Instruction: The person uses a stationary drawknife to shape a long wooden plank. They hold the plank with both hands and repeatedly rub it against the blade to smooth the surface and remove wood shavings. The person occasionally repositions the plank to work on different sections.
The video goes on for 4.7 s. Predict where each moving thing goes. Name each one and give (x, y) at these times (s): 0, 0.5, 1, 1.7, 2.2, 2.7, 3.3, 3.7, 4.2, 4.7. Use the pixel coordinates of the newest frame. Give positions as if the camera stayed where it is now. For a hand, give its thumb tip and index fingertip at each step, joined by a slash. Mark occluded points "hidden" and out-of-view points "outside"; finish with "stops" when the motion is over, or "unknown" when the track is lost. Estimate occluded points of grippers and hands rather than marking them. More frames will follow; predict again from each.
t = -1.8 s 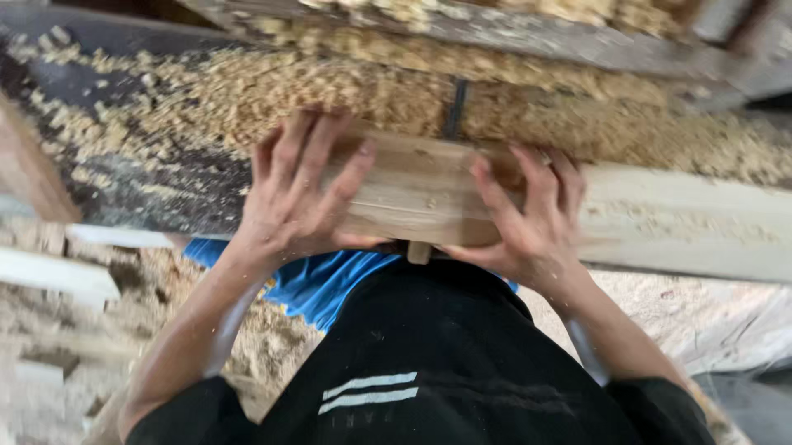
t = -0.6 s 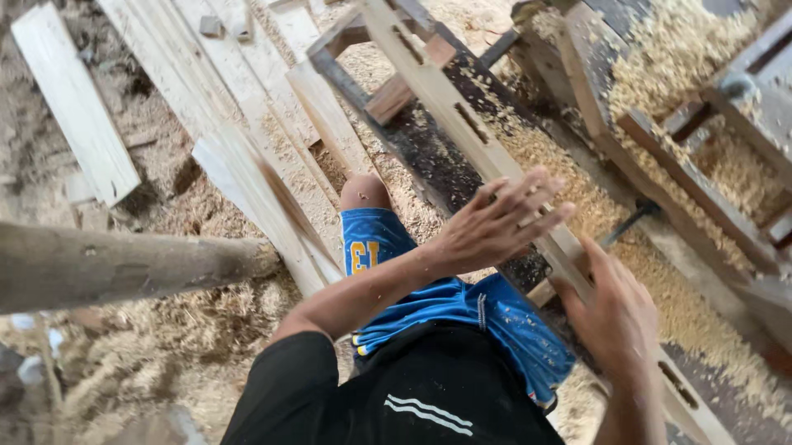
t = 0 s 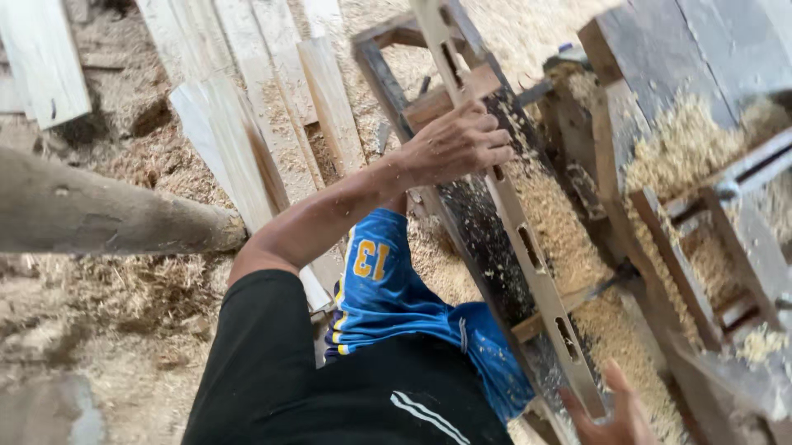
wooden plank with mortise slots: (495, 179) (403, 24) hidden hidden hidden hidden hidden hidden hidden hidden
long pale wooden plank with pencil marks: (333, 109) (333, 109) (333, 109) (333, 109) (333, 109) (268, 142) (248, 141) (418, 112) (517, 183) (585, 303)
left hand: (501, 152)/(499, 149) (365, 138)/(359, 129) (323, 242)/(317, 248) (343, 219)/(341, 227) (328, 208)/(294, 214) (325, 216)/(311, 225) (289, 222)/(281, 232) (412, 162)/(404, 167) (514, 224)/(513, 224) (552, 345)/(530, 354)
right hand: (570, 371)/(598, 353) (404, 42)/(452, 5) (378, 161)/(371, 143) (450, 268)/(419, 247) (426, 336)/(405, 328) (434, 341)/(419, 332) (436, 375)/(425, 355) (457, 317)/(471, 288) (559, 345)/(542, 331) (614, 431)/(610, 407)

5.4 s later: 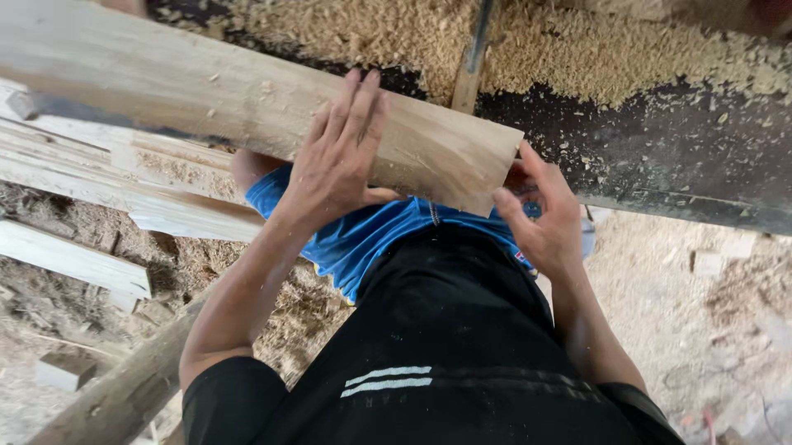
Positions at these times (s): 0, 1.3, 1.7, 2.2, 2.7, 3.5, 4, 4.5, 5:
long pale wooden plank with pencil marks: (235, 101) outside outside outside outside outside outside outside outside
left hand: (396, 201)/(380, 95) (412, 164)/(377, 66) (411, 161)/(381, 68) (416, 158)/(381, 61) (415, 155)/(383, 56) (422, 152)/(379, 56) (416, 163)/(380, 74) (412, 149)/(383, 59) (426, 137)/(386, 39)
right hand: (500, 199)/(526, 149) (494, 120)/(530, 90) (493, 123)/(529, 92) (494, 117)/(545, 77) (493, 114)/(540, 79) (499, 98)/(542, 59) (495, 124)/(538, 95) (498, 116)/(544, 86) (506, 92)/(553, 55)

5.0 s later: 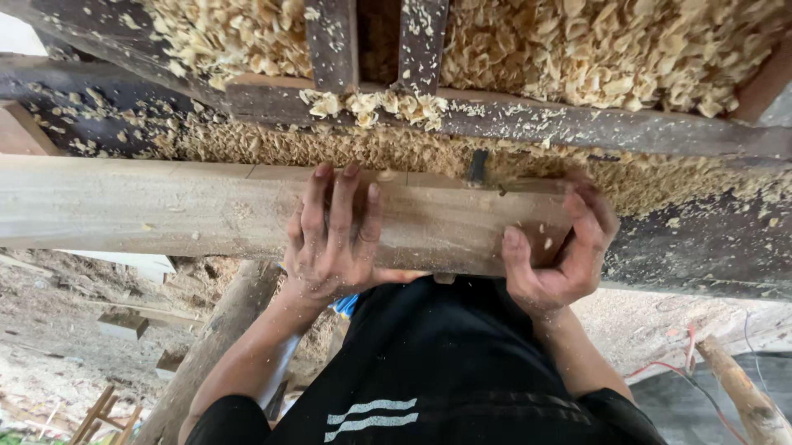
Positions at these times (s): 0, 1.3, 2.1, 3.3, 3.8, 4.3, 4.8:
long pale wooden plank with pencil marks: (260, 213) (256, 223) (257, 261) (258, 245) (259, 243) (258, 239) (255, 251)
left hand: (424, 281)/(373, 185) (417, 294)/(382, 203) (419, 327)/(379, 234) (425, 316)/(383, 222) (428, 319)/(393, 228) (427, 309)/(391, 215) (436, 323)/(386, 228)
right hand: (512, 231)/(567, 196) (509, 250)/(565, 218) (504, 279)/(554, 254) (515, 271)/(574, 235) (516, 276)/(568, 250) (522, 265)/(577, 235) (519, 277)/(577, 243)

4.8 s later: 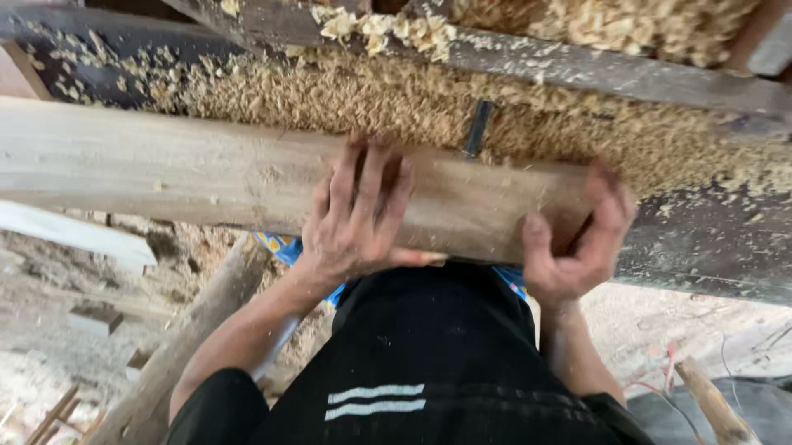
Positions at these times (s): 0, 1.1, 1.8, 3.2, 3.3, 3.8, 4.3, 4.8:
long pale wooden plank with pencil marks: (270, 179) (276, 180) (274, 185) (272, 202) (270, 204) (278, 196) (279, 193) (284, 189)
left hand: (445, 270)/(403, 167) (441, 271)/(415, 171) (447, 281)/(418, 188) (455, 273)/(415, 172) (451, 280)/(418, 187) (450, 279)/(419, 185) (453, 274)/(420, 178) (459, 266)/(421, 173)
right hand: (531, 223)/(592, 186) (538, 227)/(589, 198) (538, 240)/(590, 215) (545, 231)/(599, 202) (543, 242)/(595, 213) (546, 234)/(592, 205) (548, 229)/(597, 199) (552, 219)/(600, 187)

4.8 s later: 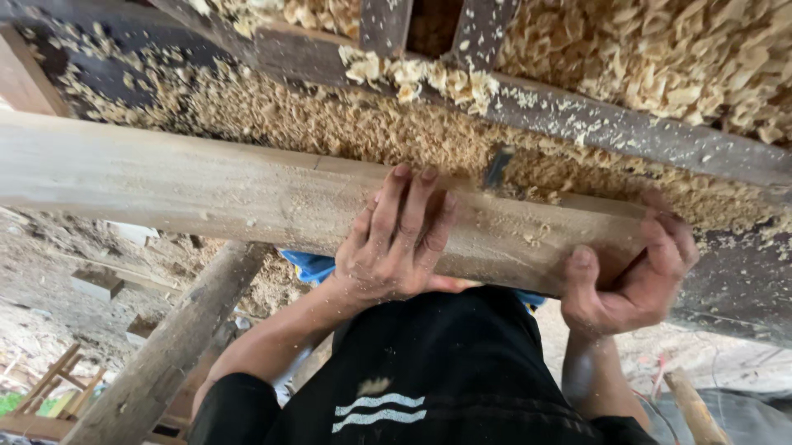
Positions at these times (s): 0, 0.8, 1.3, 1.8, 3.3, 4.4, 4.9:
long pale wooden plank with pencil marks: (295, 201) (279, 221) (294, 207) (288, 224) (265, 234) (281, 203) (281, 200)
left hand: (476, 292)/(443, 192) (457, 296)/(427, 189) (462, 315)/(424, 204) (447, 305)/(417, 210) (450, 299)/(409, 190) (417, 297)/(397, 186) (402, 276)/(400, 188)
right hand: (582, 251)/(641, 223) (582, 257)/(640, 231) (556, 270)/(626, 247) (560, 267)/(617, 242) (540, 253)/(603, 228) (529, 252)/(643, 218) (549, 298)/(615, 233)

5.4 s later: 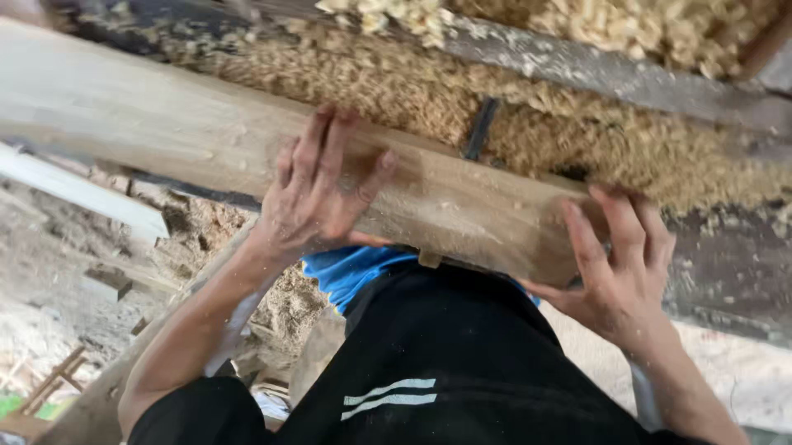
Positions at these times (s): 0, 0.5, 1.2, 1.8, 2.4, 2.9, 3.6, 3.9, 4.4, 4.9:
long pale wooden plank with pencil marks: (266, 151) (274, 146) (267, 150) (304, 232) (355, 221) (371, 207) (378, 197) (372, 191) (361, 201) (348, 208)
left hand: (395, 254)/(392, 158) (383, 246)/(376, 147) (355, 228)/(353, 139) (444, 290)/(449, 215) (401, 284)/(370, 186) (390, 266)/(360, 164) (409, 255)/(375, 145) (399, 258)/(370, 150) (394, 266)/(366, 151) (413, 284)/(398, 182)
right hand: (518, 294)/(561, 219) (460, 291)/(476, 251) (441, 301)/(463, 287) (468, 312)/(519, 217) (501, 319)/(587, 262) (502, 309)/(589, 245) (508, 294)/(591, 233) (512, 292)/(598, 224) (516, 295)/(603, 215) (490, 307)/(571, 249)

